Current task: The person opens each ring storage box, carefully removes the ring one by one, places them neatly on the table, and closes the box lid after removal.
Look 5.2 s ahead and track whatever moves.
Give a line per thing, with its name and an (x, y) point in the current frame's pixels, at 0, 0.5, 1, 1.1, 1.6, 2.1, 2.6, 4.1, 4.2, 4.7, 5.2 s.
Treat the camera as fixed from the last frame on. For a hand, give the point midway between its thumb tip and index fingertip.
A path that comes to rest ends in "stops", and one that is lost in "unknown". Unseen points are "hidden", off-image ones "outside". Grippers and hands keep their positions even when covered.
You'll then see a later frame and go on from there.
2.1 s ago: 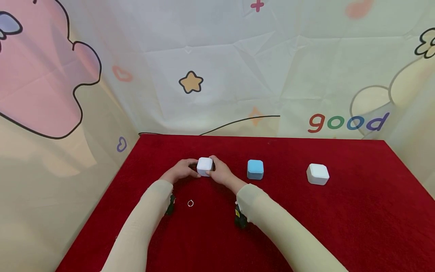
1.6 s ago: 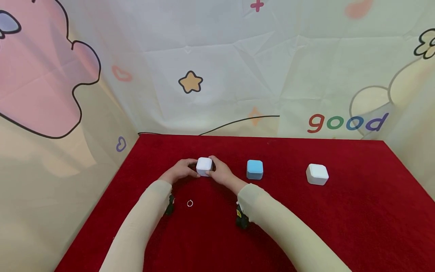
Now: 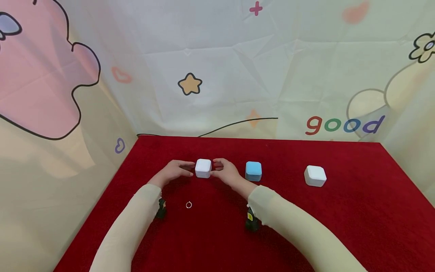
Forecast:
left hand: (198, 166) (193, 165) (192, 161) (192, 160) (199, 162) (209, 161) (223, 161) (245, 164) (246, 165) (248, 167) (249, 169)
right hand: (215, 164) (218, 169) (225, 171) (227, 172) (238, 169) (249, 165) (261, 160) (260, 162) (259, 163) (257, 165) (255, 166)

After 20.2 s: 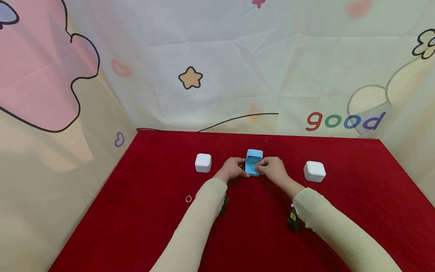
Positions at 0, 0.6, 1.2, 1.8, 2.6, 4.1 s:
silver ring: (254, 167) (254, 166) (256, 162) (258, 159) (258, 160) (256, 176)

